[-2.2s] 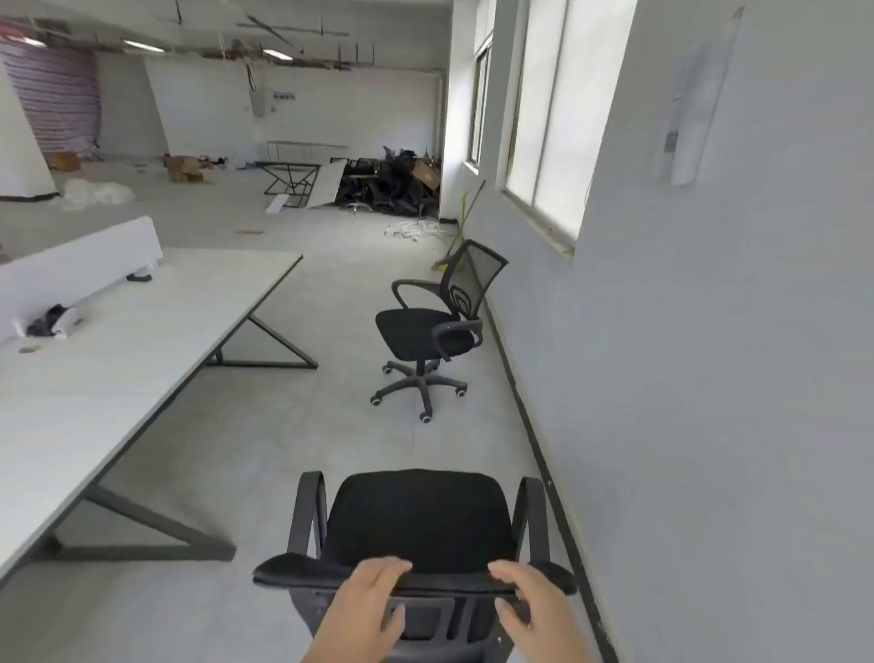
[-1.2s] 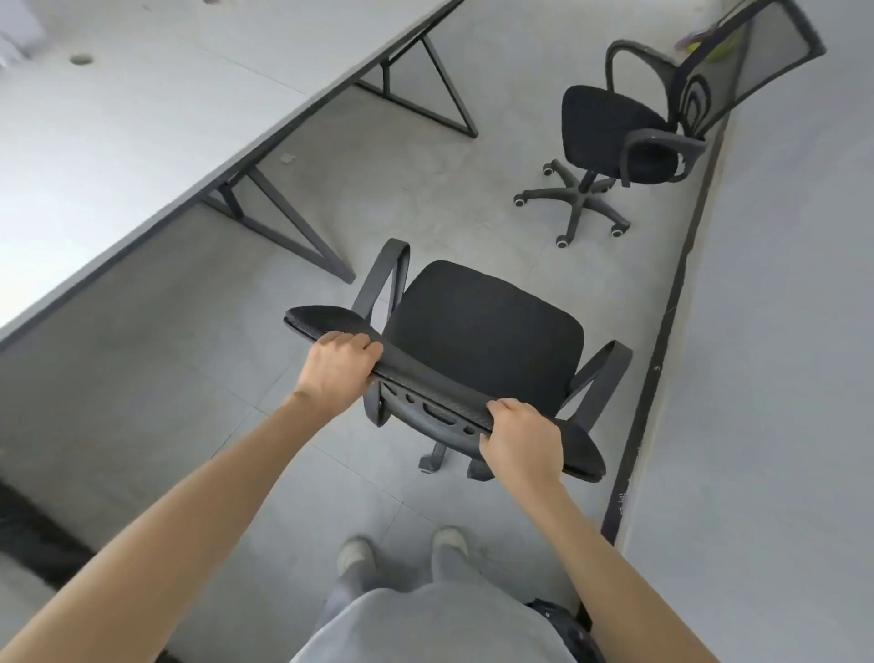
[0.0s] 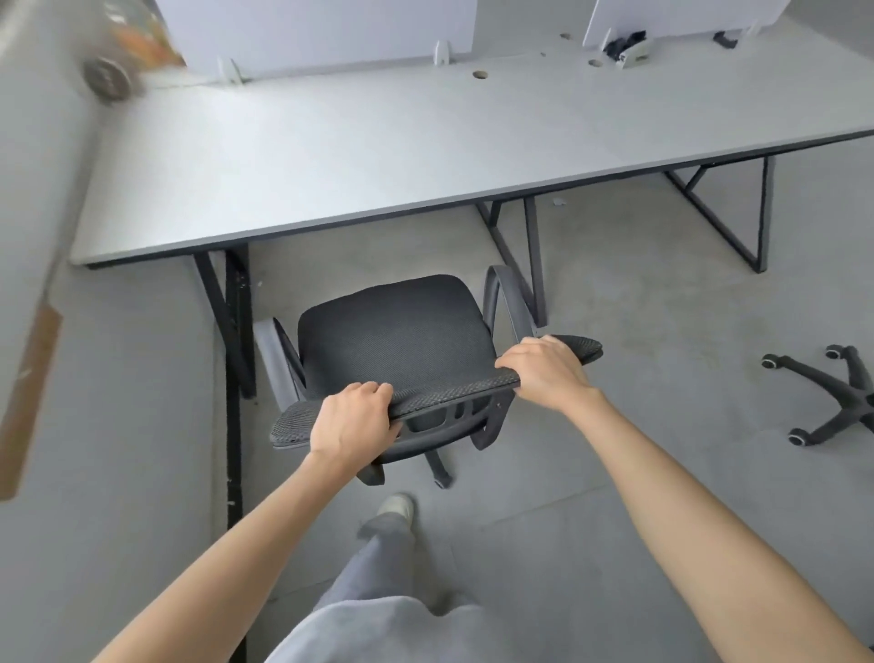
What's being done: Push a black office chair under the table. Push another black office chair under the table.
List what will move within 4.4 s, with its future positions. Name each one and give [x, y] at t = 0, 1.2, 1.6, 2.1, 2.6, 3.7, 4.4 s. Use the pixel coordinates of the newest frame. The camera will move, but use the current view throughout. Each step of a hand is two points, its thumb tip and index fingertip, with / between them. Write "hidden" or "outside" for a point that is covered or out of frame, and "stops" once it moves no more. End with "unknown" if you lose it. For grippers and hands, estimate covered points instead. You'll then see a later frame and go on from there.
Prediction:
black mesh office chair with black base: [407, 366] [286, 256] [271, 337] stops
black mesh office chair with black base: [847, 399] [847, 399] [847, 399] [847, 399] [847, 399] outside outside
left hand: [398, 413]/[382, 406] [292, 279]/[292, 264] [487, 310]/[500, 312] [731, 381]/[761, 389] outside outside outside
right hand: [515, 376]/[496, 367] [375, 251]/[357, 223] [551, 397]/[562, 379] [816, 539]/[839, 526] outside outside outside

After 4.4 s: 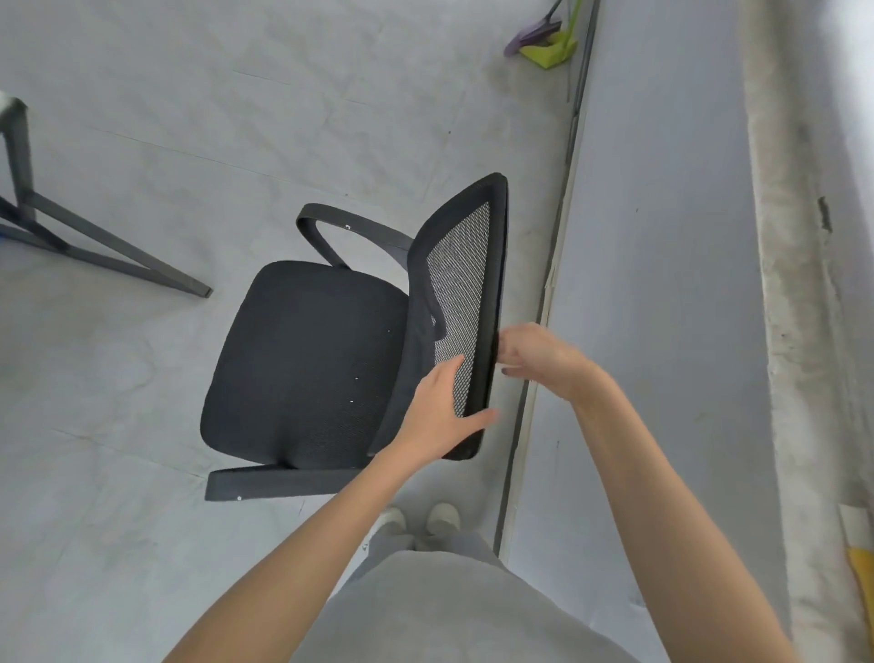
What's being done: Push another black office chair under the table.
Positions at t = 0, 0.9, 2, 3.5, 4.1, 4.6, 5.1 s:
black mesh office chair with black base: [369, 355] [330, 378] [220, 412] outside outside outside outside
left hand: [496, 410]/[461, 354] [318, 537]/[299, 504] [162, 555]/[137, 568] outside outside outside [10, 230]/[21, 217]
right hand: [504, 348]/[483, 348] [420, 441]/[397, 420] [259, 411]/[227, 411] outside outside outside [159, 299]/[151, 280]

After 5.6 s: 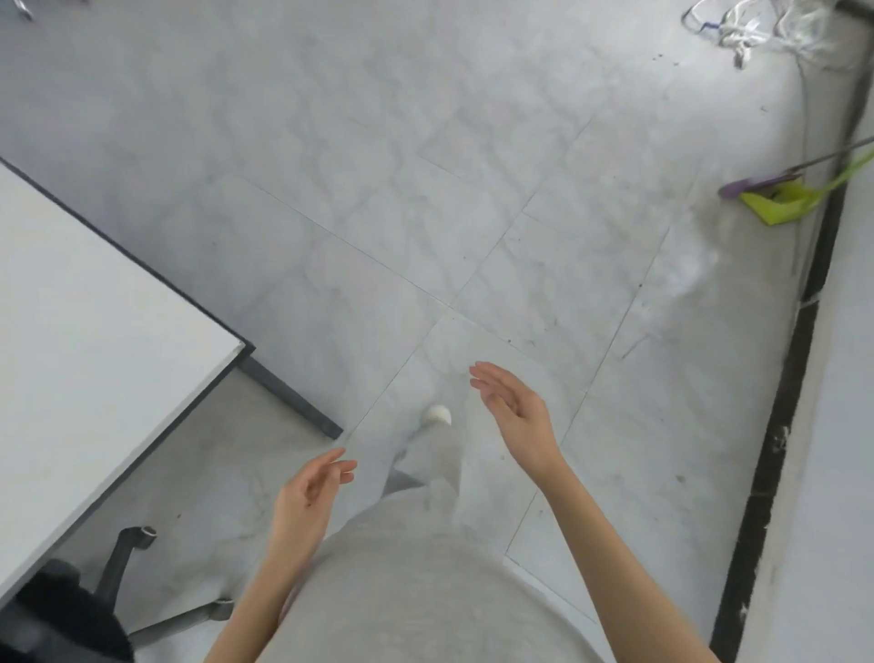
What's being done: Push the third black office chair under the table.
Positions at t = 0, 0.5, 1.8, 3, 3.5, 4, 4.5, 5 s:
left hand: [336, 472]/[348, 456] [399, 113]/[409, 102] outside outside outside outside outside outside
right hand: [483, 394]/[471, 370] [508, 214]/[497, 198] outside outside outside outside outside outside

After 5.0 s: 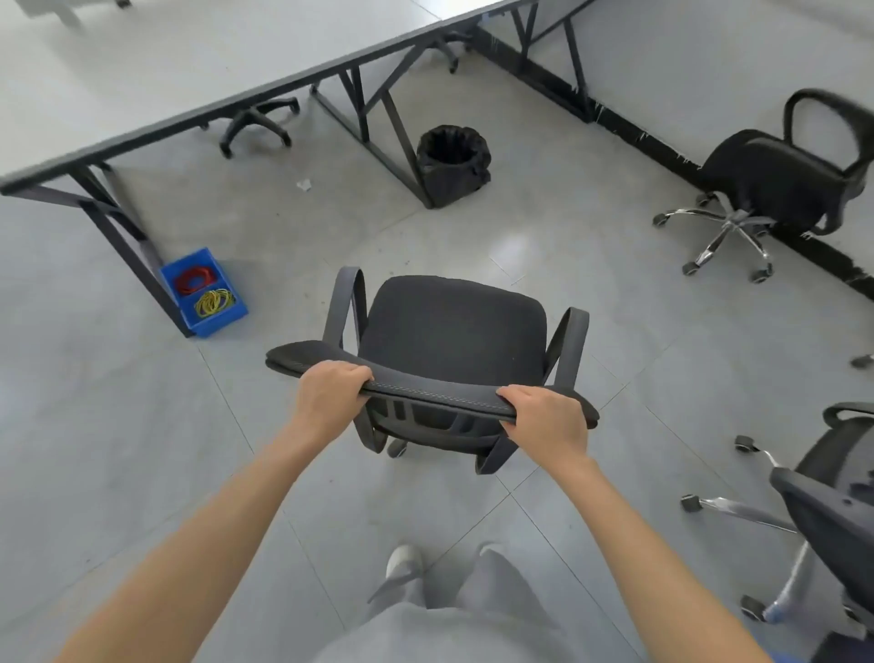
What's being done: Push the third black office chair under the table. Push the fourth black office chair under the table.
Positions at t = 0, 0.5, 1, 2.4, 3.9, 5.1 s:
black mesh office chair with black base: [448, 362] [452, 351] [423, 328] [304, 213] [288, 186] [288, 186]
left hand: [354, 400]/[356, 399] [495, 403]/[490, 384] [465, 334]/[462, 323] [206, 117]/[203, 113] [322, 157]/[333, 159] [811, 138]/[826, 142]
right hand: [505, 414]/[502, 401] [617, 335]/[603, 323] [566, 268]/[556, 262] [306, 110]/[300, 104] [341, 203]/[349, 195] [796, 218]/[803, 209]

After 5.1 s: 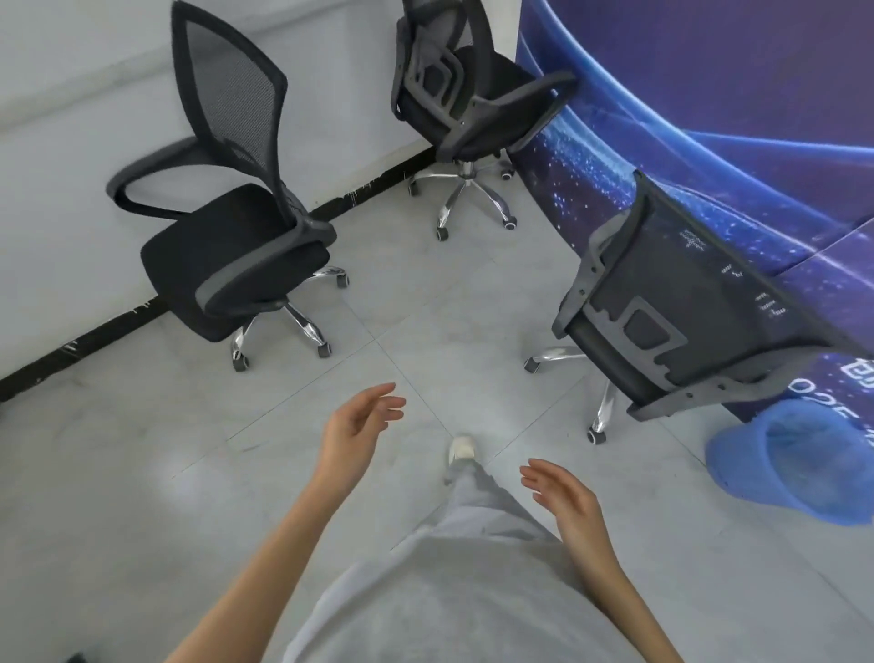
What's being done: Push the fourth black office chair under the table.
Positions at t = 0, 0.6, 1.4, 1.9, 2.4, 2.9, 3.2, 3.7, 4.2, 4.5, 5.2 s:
black mesh office chair with chrome base: [243, 235] [243, 235] [238, 237] [241, 242] [240, 242] [240, 253] [215, 268] [141, 320] [37, 379] outside outside
left hand: [381, 406]/[397, 391] [336, 201]/[343, 187] [267, 72]/[251, 75] [259, 91]/[252, 96] [256, 100]/[260, 109] [256, 101]/[255, 108] [223, 119]/[222, 126] [119, 192]/[119, 200] outside outside outside
right hand: [537, 484]/[522, 469] [430, 133]/[419, 126] [260, 18]/[241, 17] [243, 49]/[229, 54] [235, 63]/[235, 71] [212, 74]/[210, 82] [174, 92]/[170, 102] [80, 154]/[76, 164] outside outside outside

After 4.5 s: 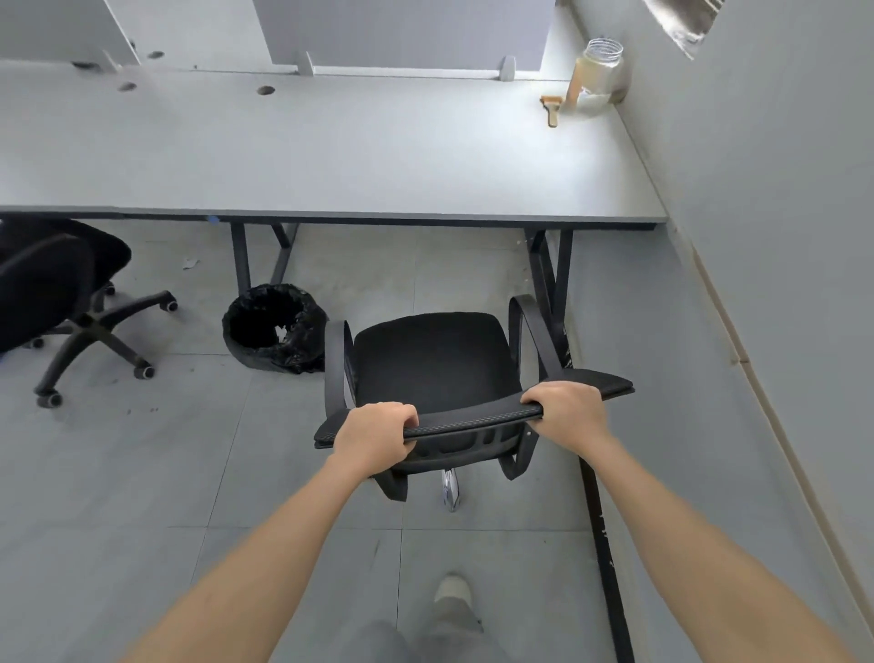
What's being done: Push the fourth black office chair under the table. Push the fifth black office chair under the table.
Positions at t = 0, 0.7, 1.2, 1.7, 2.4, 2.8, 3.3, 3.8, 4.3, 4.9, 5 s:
black mesh office chair with chrome base: [444, 390] [419, 246] [423, 233] [423, 228] [430, 234] [441, 230] [444, 229] [436, 220] [385, 249] hidden hidden
left hand: [414, 430]/[417, 423] [403, 270]/[404, 268] [411, 254]/[409, 240] [408, 246]/[411, 247] [392, 256]/[399, 249] [411, 248]/[416, 247] [410, 247]/[416, 247] [370, 257]/[374, 243] [191, 433]/[192, 415] outside outside
right hand: [526, 409]/[521, 400] [487, 250]/[482, 248] [484, 239]/[476, 230] [499, 227]/[502, 230] [497, 247]/[499, 254] [517, 251]/[520, 247] [516, 244]/[516, 247] [467, 244]/[455, 230] [311, 348]/[294, 350] outside outside

